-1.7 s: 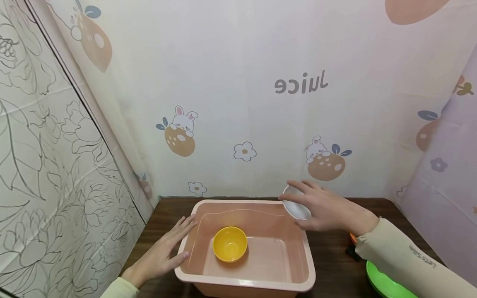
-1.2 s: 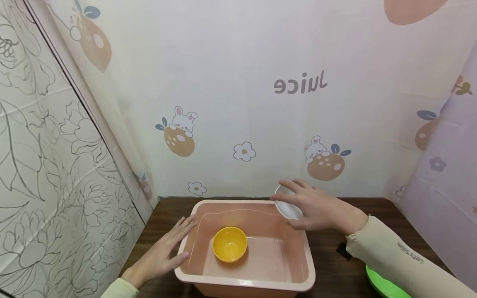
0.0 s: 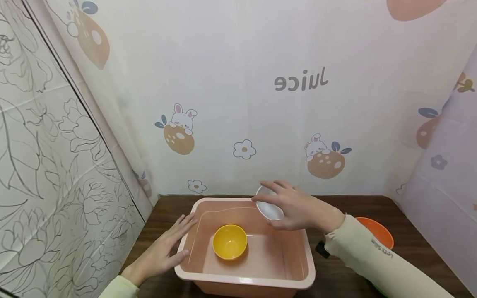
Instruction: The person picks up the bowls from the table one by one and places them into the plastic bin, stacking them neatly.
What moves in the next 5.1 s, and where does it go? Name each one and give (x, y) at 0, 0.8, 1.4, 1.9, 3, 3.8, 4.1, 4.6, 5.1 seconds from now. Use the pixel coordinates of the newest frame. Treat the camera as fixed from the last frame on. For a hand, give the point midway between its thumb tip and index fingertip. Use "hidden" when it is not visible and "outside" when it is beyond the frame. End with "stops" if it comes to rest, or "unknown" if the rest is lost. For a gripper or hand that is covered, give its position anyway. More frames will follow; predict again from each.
white bowl: (270, 204) (258, 209) (253, 211) (247, 216) (236, 227) (230, 231) (229, 232) (228, 233) (227, 236)
right hand: (267, 213) (255, 217) (248, 221) (244, 226) (233, 238) (226, 246) (225, 248) (223, 251) (222, 253)

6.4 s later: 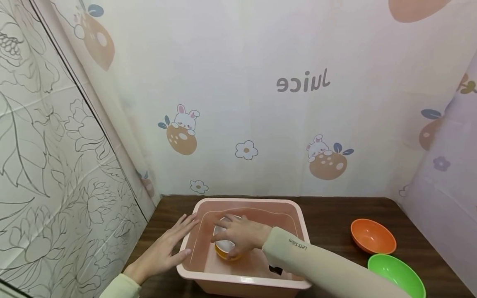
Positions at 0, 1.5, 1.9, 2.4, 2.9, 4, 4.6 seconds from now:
right hand: (225, 253) (226, 257) (225, 259) (226, 259) (225, 259) (226, 252) (237, 251)

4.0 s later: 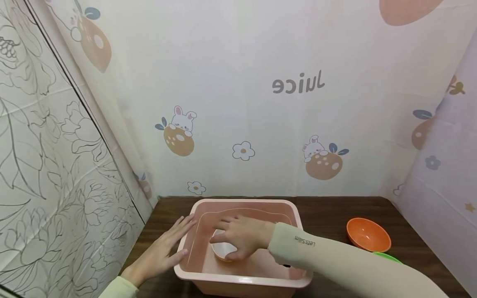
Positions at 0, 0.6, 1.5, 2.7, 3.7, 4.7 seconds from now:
right hand: (224, 252) (235, 251) (271, 236) (334, 237) (366, 258) (369, 274)

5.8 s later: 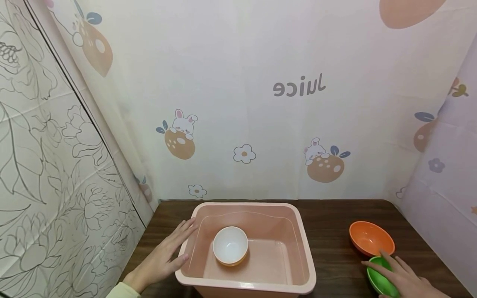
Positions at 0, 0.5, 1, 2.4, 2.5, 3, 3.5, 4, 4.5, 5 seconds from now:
green bowl: (390, 277) hidden hidden (383, 245) (383, 243) (373, 235) (361, 231) (347, 225) (336, 219) (327, 213)

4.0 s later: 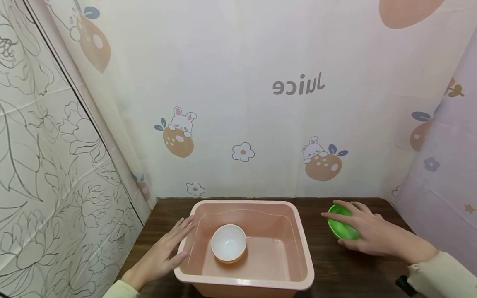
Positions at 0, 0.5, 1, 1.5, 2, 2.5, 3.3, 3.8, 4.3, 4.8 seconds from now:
green bowl: (345, 223) (334, 217) (325, 211) (316, 202) (304, 198) (290, 197) (269, 201) (259, 207) (251, 214) (245, 219)
right hand: (337, 232) (327, 227) (321, 222) (312, 213) (299, 210) (287, 209) (266, 215) (257, 220) (247, 228) (242, 233)

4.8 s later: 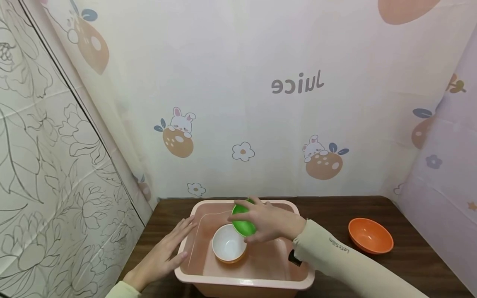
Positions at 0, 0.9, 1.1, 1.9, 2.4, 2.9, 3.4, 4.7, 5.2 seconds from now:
green bowl: (245, 219) (239, 225) (237, 228) (233, 233) (232, 234) (230, 235) (228, 237) (227, 240) (226, 241)
right hand: (242, 233) (235, 241) (234, 244) (229, 250) (228, 252) (226, 252) (223, 254) (222, 258) (222, 260)

